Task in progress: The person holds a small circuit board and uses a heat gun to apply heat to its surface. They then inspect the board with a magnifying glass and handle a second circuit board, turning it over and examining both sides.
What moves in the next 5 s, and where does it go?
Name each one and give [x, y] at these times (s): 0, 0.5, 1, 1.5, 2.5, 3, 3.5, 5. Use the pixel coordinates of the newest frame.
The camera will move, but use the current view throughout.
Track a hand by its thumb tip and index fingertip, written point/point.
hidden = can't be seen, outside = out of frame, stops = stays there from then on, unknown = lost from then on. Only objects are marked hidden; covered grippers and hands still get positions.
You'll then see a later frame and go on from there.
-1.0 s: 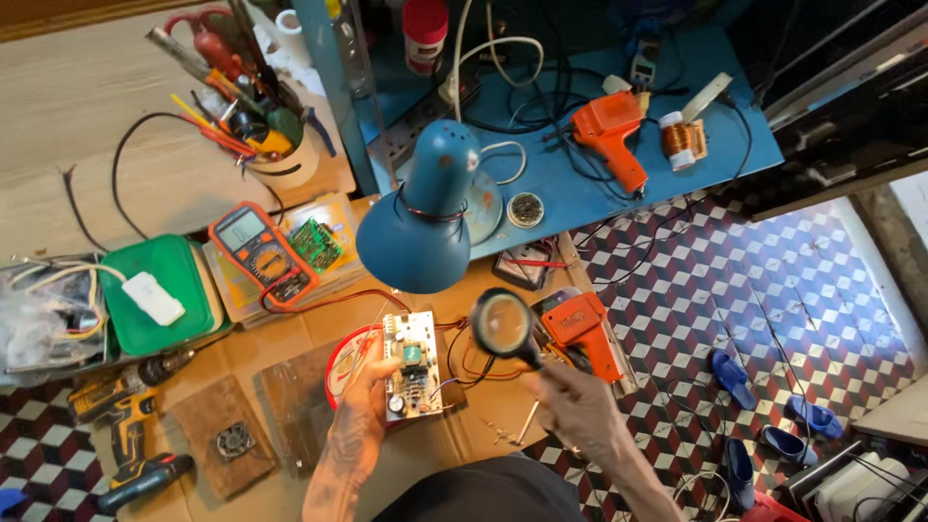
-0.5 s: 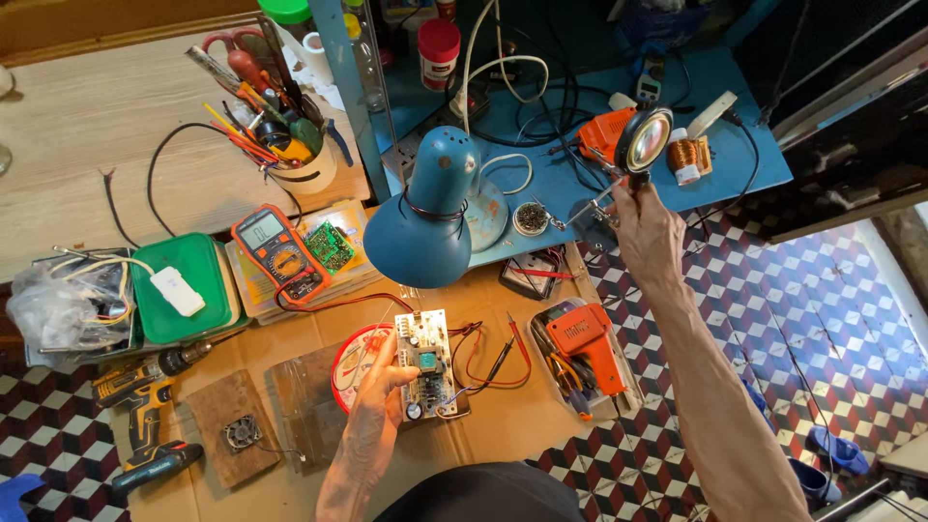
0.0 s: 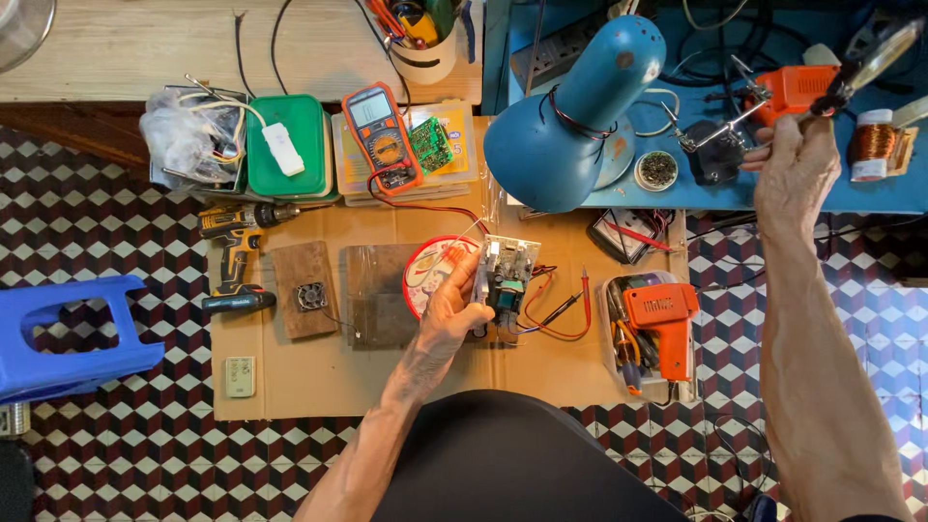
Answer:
white circuit board: [503, 287] [541, 287] [540, 310] [532, 317] [525, 254] [526, 254] [530, 258] [531, 268]
magnifying glass on helping-hands stand: [768, 122] [751, 143] stops
left hand: [487, 313]/[490, 249] [522, 319]/[531, 263] [496, 278]/[503, 258] [499, 273]/[504, 276] [469, 233]/[475, 238] [471, 237]/[476, 239] [478, 242]/[481, 243] [488, 258]/[488, 256]
right hand: [787, 122]/[779, 124] [583, 300]/[581, 277] [552, 283]/[537, 294] [538, 286]/[524, 297] [610, 246]/[557, 237] [603, 247]/[558, 237] [598, 254]/[557, 243] [604, 254]/[553, 248]

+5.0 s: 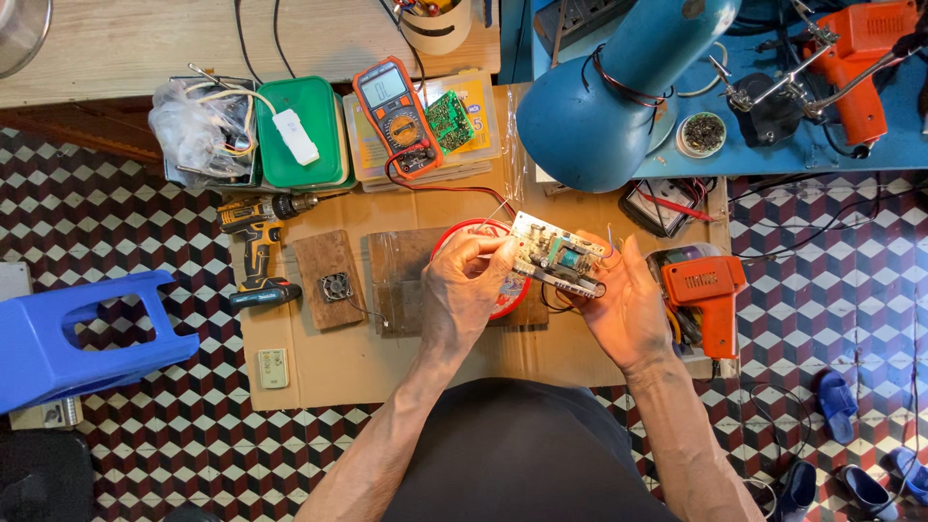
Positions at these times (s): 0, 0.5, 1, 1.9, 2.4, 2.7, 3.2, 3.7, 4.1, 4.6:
white circuit board: [557, 255] [552, 256] [550, 258] [538, 256] [540, 257] [544, 257] [539, 258] [539, 258] [540, 259] [546, 261]
left hand: [511, 248]/[511, 245] [496, 246]/[499, 245] [495, 248]/[498, 246] [485, 248]/[486, 239] [488, 249]/[488, 238] [488, 252]/[488, 240] [487, 251]/[488, 239] [488, 251]/[488, 240] [490, 252]/[490, 241] [495, 251]/[495, 241]
right hand: [636, 236]/[579, 231] [636, 238]/[581, 233] [614, 249]/[583, 236] [592, 255]/[571, 239] [597, 248]/[577, 247] [584, 258]/[577, 242] stops

